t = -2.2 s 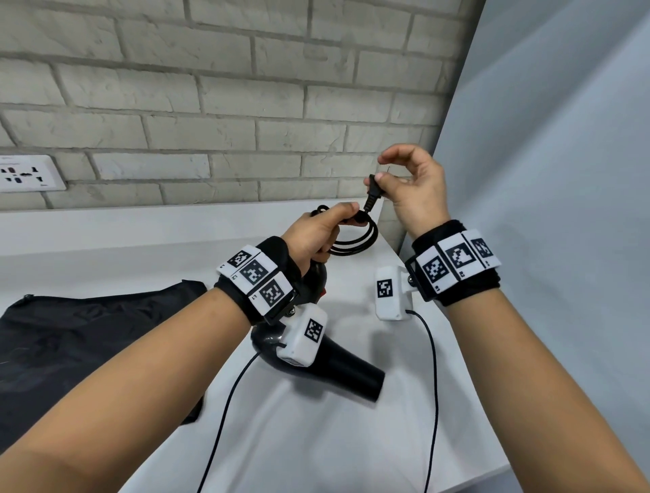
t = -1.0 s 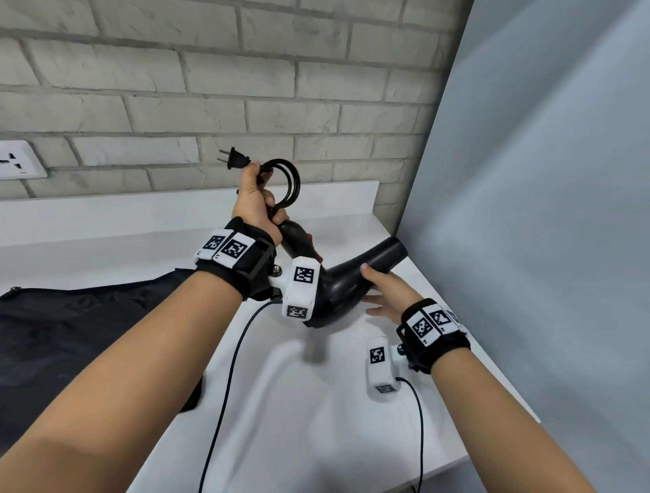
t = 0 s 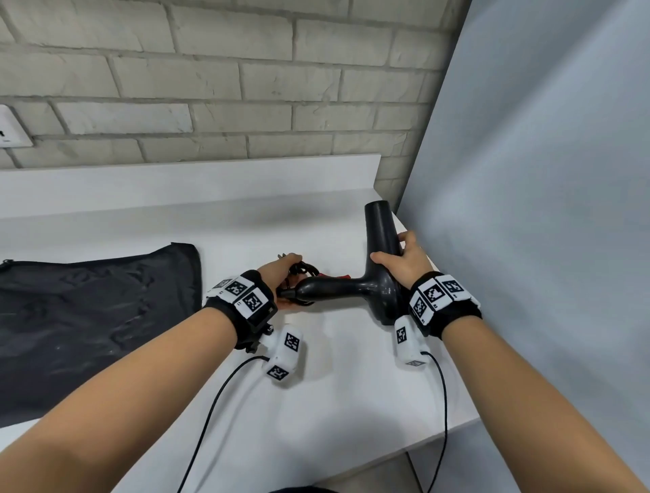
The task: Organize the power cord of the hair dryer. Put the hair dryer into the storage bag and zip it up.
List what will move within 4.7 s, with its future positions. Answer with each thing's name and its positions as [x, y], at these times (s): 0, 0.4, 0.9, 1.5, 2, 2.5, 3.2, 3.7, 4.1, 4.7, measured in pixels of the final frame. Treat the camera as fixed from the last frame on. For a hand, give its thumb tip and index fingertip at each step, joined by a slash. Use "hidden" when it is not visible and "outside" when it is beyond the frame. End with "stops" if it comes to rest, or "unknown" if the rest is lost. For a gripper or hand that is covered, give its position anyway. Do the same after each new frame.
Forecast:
black hair dryer with cord: [375, 283] [368, 282] [356, 275] [350, 274] [376, 273] stops
black zippered storage bag: [81, 320] [81, 320] [81, 320] [81, 320] [81, 320] [81, 320] [42, 349] [7, 320] [20, 279] [26, 269]
left hand: [304, 260]/[304, 271] [308, 271]/[299, 279] [283, 278]/[277, 284] [287, 295]/[281, 295] [250, 280]/[252, 278] [95, 275]/[98, 267] [39, 278]/[48, 278] [14, 238]/[46, 233] [78, 247]/[94, 260] [75, 278]/[37, 236]
right hand: [372, 254]/[390, 240] [363, 256]/[387, 245] [353, 285]/[368, 254] [354, 280]/[369, 252] [316, 269]/[312, 251] [169, 273]/[171, 264] [164, 285]/[170, 273] [145, 217]/[175, 248] [143, 203]/[138, 219] [169, 256]/[166, 246]

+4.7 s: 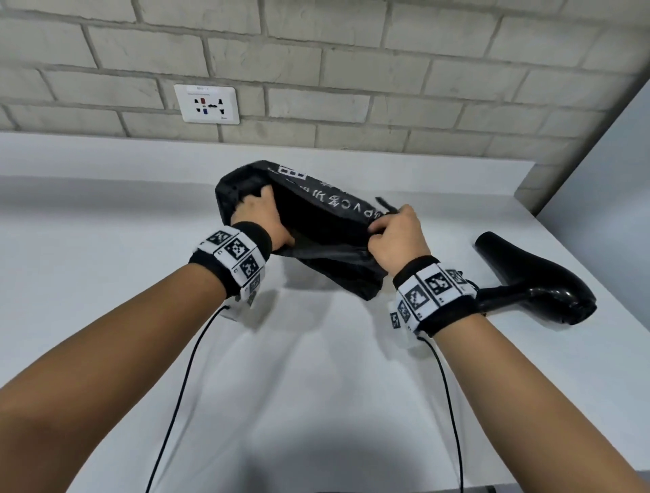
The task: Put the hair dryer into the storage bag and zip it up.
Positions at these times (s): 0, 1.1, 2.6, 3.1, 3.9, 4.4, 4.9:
black hair dryer with cord: [536, 285] [536, 285] [536, 285] [536, 285] [536, 277] [509, 199] [369, 177]
black zippered storage bag: [315, 226] [327, 269] [323, 269] [333, 272] [331, 272] [332, 269] [321, 272]
left hand: [293, 241]/[267, 200] [283, 288]/[308, 249] [276, 280]/[269, 223] [289, 277]/[279, 219] [286, 276]/[277, 222] [278, 261]/[279, 220] [277, 265]/[282, 231]
right hand: [382, 233]/[371, 224] [389, 266]/[385, 252] [406, 253]/[404, 245] [467, 288]/[492, 310] [469, 285]/[473, 303] [462, 273]/[482, 256] [390, 262]/[392, 232]

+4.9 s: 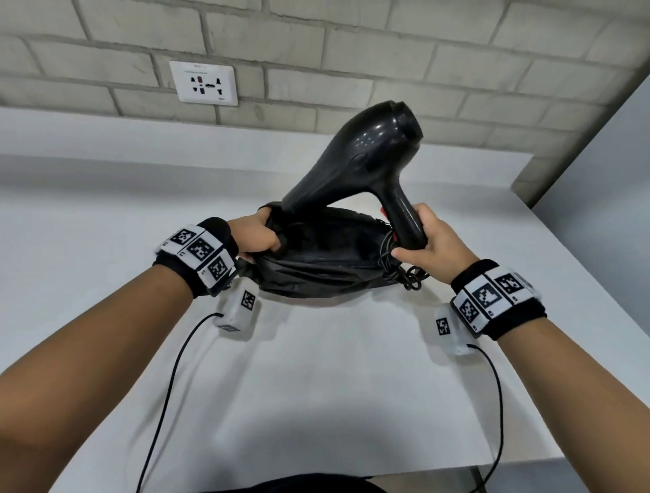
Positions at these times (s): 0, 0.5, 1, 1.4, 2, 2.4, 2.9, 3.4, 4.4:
black hair dryer with cord: [371, 165] [328, 195] [322, 206] [317, 200] [279, 188] [272, 177] [269, 177] [260, 177] [228, 174]
black zippered storage bag: [323, 258] [306, 265] [299, 258] [300, 256] [328, 274] [328, 274] [328, 274] [328, 274] [312, 267]
left hand: [278, 251]/[283, 217] [268, 241]/[285, 204] [278, 203]/[307, 172] [278, 158]/[296, 144] [365, 261]/[373, 182] [355, 259]/[352, 237] [352, 259]/[357, 234] [345, 253]/[352, 231] [337, 231]/[336, 208]
right hand: [391, 250]/[395, 220] [378, 259]/[371, 229] [372, 265]/[360, 236] [376, 261]/[357, 233] [361, 255]/[357, 202] [353, 254]/[362, 213] [352, 257]/[361, 212] [396, 236]/[377, 233] [382, 249]/[369, 239]

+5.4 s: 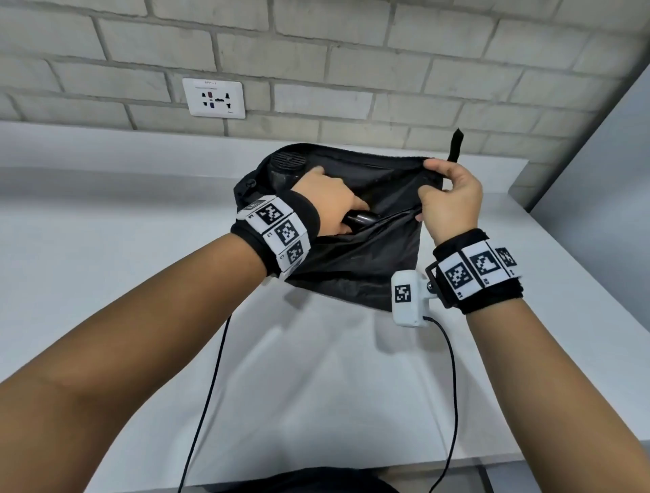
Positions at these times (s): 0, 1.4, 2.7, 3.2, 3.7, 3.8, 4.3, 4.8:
black zippered storage bag: [350, 244] [360, 216] [321, 218] [314, 222] [329, 212] [332, 212] [341, 220] [369, 231]
left hand: [350, 225]/[368, 204] [292, 182]/[287, 150] [290, 147]/[293, 149] [306, 173]/[305, 165] [309, 150]/[312, 149] [310, 152]/[314, 151] [257, 133]/[263, 132] [401, 184]/[394, 169]
right hand: [424, 191]/[421, 162] [484, 170]/[484, 153] [324, 136]/[321, 130] [268, 138]/[277, 136] [333, 133]/[335, 138] [343, 140]/[344, 147] [436, 146]/[429, 152] [423, 150]/[416, 156]

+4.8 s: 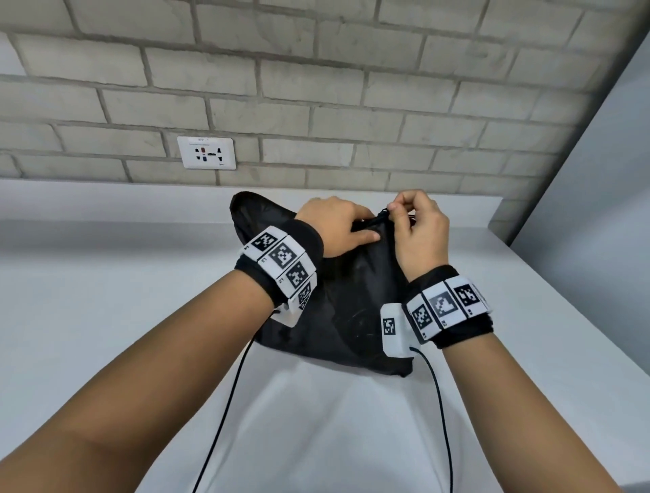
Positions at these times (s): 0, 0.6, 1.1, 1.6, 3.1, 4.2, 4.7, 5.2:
black zippered storage bag: [340, 290] [346, 291] [343, 294] [339, 284] [342, 262] [346, 203] stops
left hand: [379, 232]/[373, 216] [372, 226]/[374, 223] [375, 225]/[370, 223] [364, 217]/[362, 216] [318, 295]/[311, 266] [333, 219]/[317, 207] [326, 223]/[314, 209] [332, 215]/[314, 206]
right hand: [395, 201]/[390, 206] [425, 231]/[410, 221] [373, 228]/[387, 228] [443, 217]/[437, 225] [385, 300]/[389, 274] [378, 220]/[387, 192] [376, 222]/[387, 214] [377, 222]/[389, 212]

